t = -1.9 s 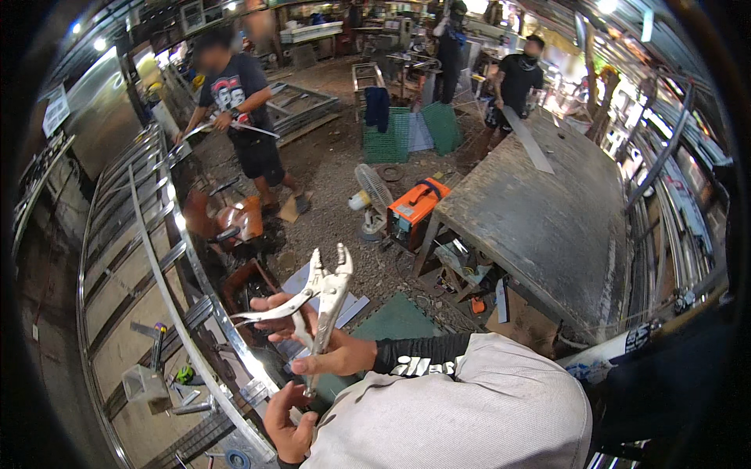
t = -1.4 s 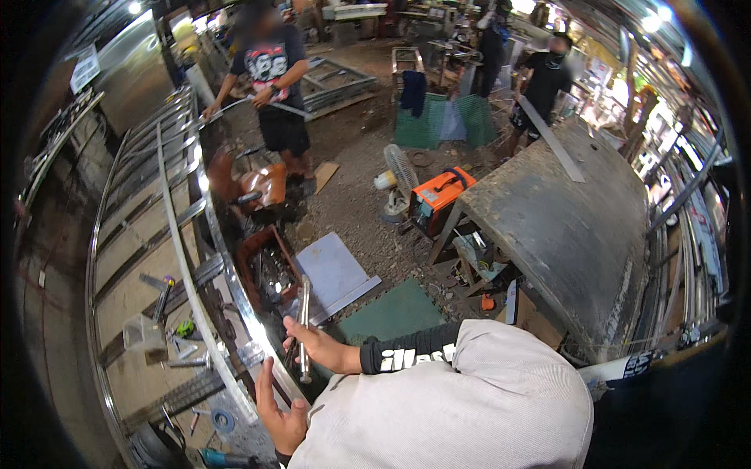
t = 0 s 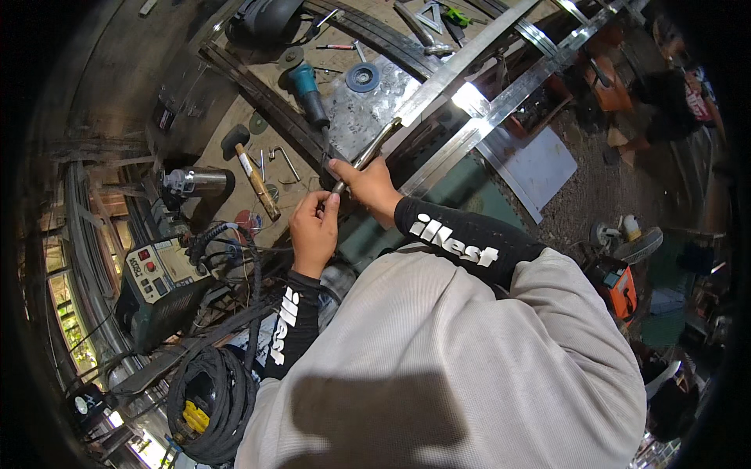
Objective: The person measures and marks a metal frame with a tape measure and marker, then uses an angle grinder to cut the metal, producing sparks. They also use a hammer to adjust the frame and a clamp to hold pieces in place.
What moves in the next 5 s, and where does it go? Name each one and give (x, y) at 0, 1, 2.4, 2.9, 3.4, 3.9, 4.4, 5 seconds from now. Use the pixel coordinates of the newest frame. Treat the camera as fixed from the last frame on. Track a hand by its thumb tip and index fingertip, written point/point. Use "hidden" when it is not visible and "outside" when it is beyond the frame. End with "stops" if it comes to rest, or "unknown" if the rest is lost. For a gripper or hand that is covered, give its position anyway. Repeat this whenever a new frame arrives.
metal locking pliers: (368, 155) (372, 154) (379, 148) (379, 140) (377, 141) (372, 152) (380, 139) (386, 132)
left hand: (335, 196)/(329, 199) (342, 199)/(336, 199) (339, 183)/(350, 197) (362, 194)/(361, 176) (358, 182)/(356, 179) (364, 180)/(357, 169) (373, 164)/(368, 154) (383, 155)/(376, 148)
right hand: (334, 163)/(348, 167) (340, 164)/(370, 158) (348, 157)/(372, 154) (345, 155)/(370, 151) (347, 162)/(358, 174) (401, 177)/(403, 187) (469, 186)/(470, 186) (501, 222)/(507, 221)

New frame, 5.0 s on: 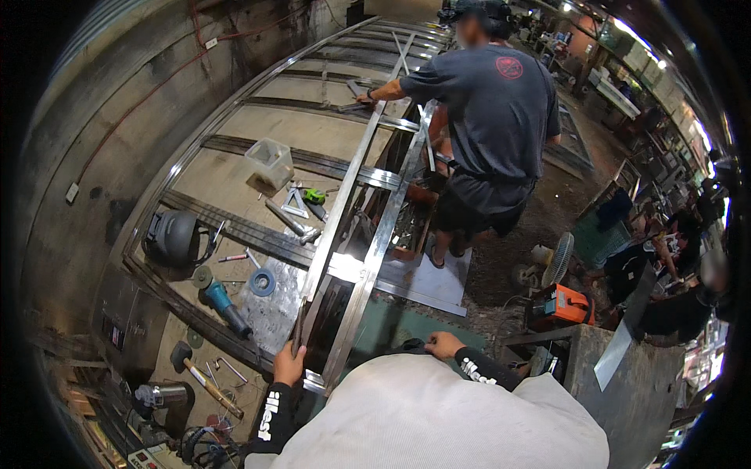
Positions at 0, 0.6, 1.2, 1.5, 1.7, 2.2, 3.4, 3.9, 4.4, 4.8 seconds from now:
metal locking pliers: (298, 327) (300, 329) (299, 326) (298, 327) (298, 322) (306, 319) (313, 306) stops
teal angle grinder: (222, 304) (222, 304) (222, 304) (222, 304) (222, 304) (222, 304) (228, 292) (227, 284) (232, 286) (326, 260)
left hand: (303, 347)/(296, 343) (305, 354)/(293, 346) (301, 351)/(292, 346) (300, 350)/(294, 347) (299, 342)/(293, 348) (310, 333)/(301, 331) (252, 302)/(236, 304) (246, 293)/(224, 296) (240, 294)/(238, 296) (328, 284)/(328, 277)
right hand: (425, 348)/(431, 343) (446, 353)/(450, 351) (453, 341)/(451, 337) (444, 328)/(442, 327) (443, 330)/(441, 330) (449, 337)/(450, 341) (468, 337)/(471, 342) (458, 369)/(459, 371) (459, 324)/(461, 326) (343, 250)/(334, 274)

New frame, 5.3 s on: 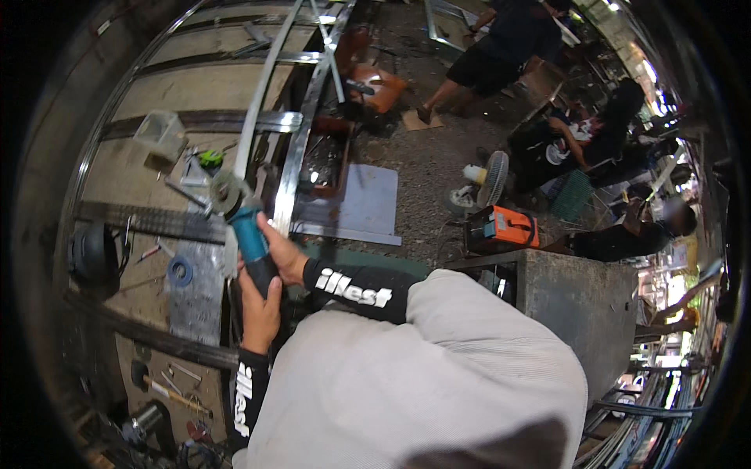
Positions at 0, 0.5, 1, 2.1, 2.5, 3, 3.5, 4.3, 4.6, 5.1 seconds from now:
metal locking pliers: (237, 328) (237, 328) (242, 339) (246, 327) (246, 327) (246, 325) (249, 325) (253, 318) stops
teal angle grinder: (249, 237) (278, 231) (269, 302) (280, 307) (284, 303) (286, 299) (285, 298) (273, 310) (268, 308) (271, 298)
left hand: (277, 281)/(247, 260) (281, 324)/(266, 318) (253, 359)/(241, 358) (249, 336)/(247, 341) (249, 335)/(247, 341) (250, 335)/(246, 338) (251, 333)/(248, 337) (254, 329)/(252, 334) stops
right hand: (263, 212)/(245, 241) (278, 209)/(275, 237) (258, 273)/(272, 283) (265, 290)/(287, 280) (267, 287)/(286, 273) (270, 282)/(288, 273) (272, 280)/(289, 272) (257, 285)/(277, 288) (252, 287)/(273, 285) (252, 281)/(268, 269)

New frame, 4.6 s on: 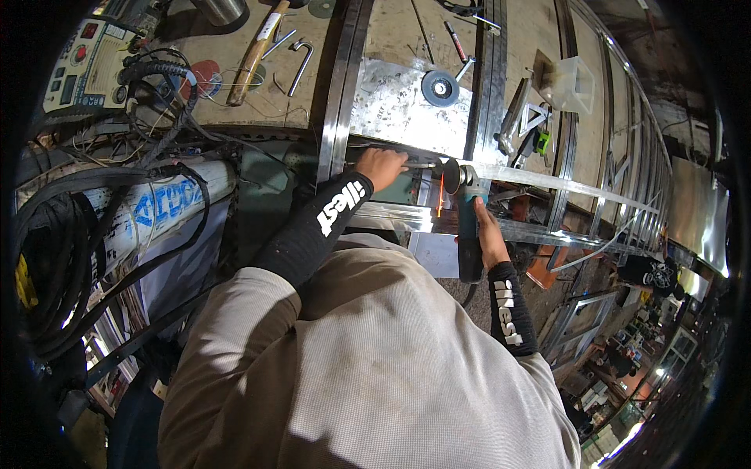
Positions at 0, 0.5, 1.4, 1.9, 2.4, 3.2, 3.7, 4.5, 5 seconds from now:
right hand: (480, 198)/(463, 207) (481, 196)/(471, 197) (481, 191)/(476, 196) (482, 187)/(475, 194) (480, 193)/(475, 198) (481, 189)/(469, 192) (479, 200)/(470, 201) (479, 205)/(464, 207) (478, 210)/(466, 207)

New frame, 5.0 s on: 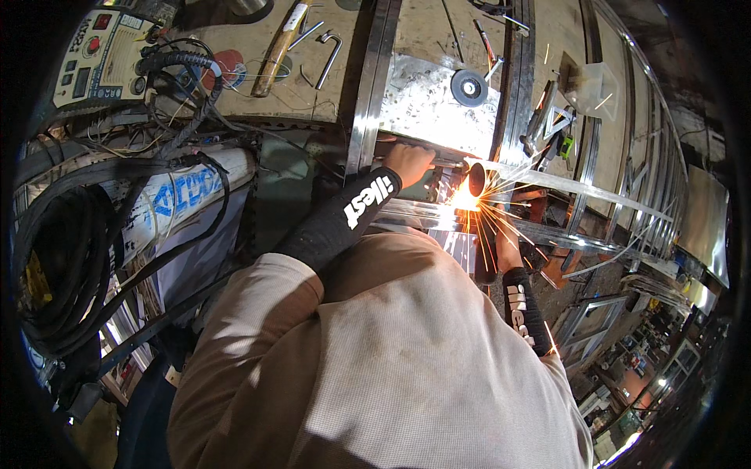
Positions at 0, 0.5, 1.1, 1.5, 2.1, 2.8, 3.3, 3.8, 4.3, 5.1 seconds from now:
right hand: (500, 209)/(487, 205) (503, 199)/(497, 202) (505, 192)/(498, 194) (506, 191)/(499, 193) (501, 205)/(487, 205) (506, 188)/(499, 191) (503, 197)/(495, 199) (503, 204)/(493, 203) stops

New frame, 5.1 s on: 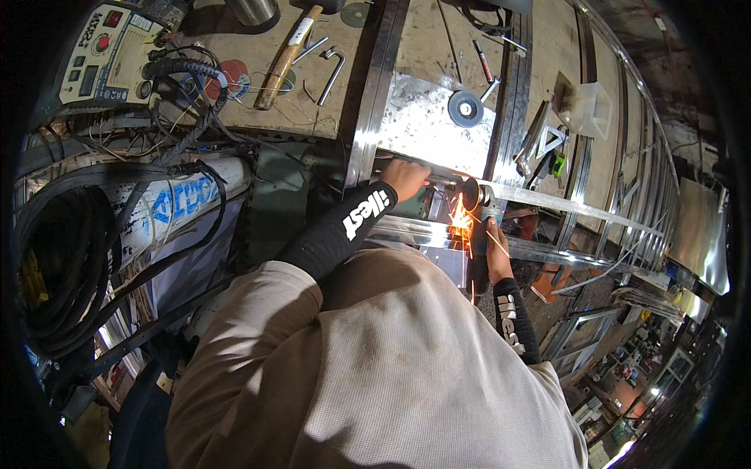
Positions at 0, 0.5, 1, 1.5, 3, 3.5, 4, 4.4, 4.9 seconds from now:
metal locking pliers: (434, 181) (435, 181) (434, 180) (435, 181) (434, 181) (434, 186) (436, 187) (437, 185) (409, 179)
teal angle grinder: (480, 233) (480, 233) (480, 233) (480, 233) (478, 232) (477, 235) (478, 237) (482, 240) (513, 232)
right hand: (491, 220)/(483, 220) (494, 219)/(486, 220) (493, 218)/(482, 222) (493, 218)/(485, 219) (494, 216)/(485, 218) (492, 219)/(487, 221) (492, 223)/(483, 225) (497, 230)/(487, 225) (499, 240)/(521, 223)

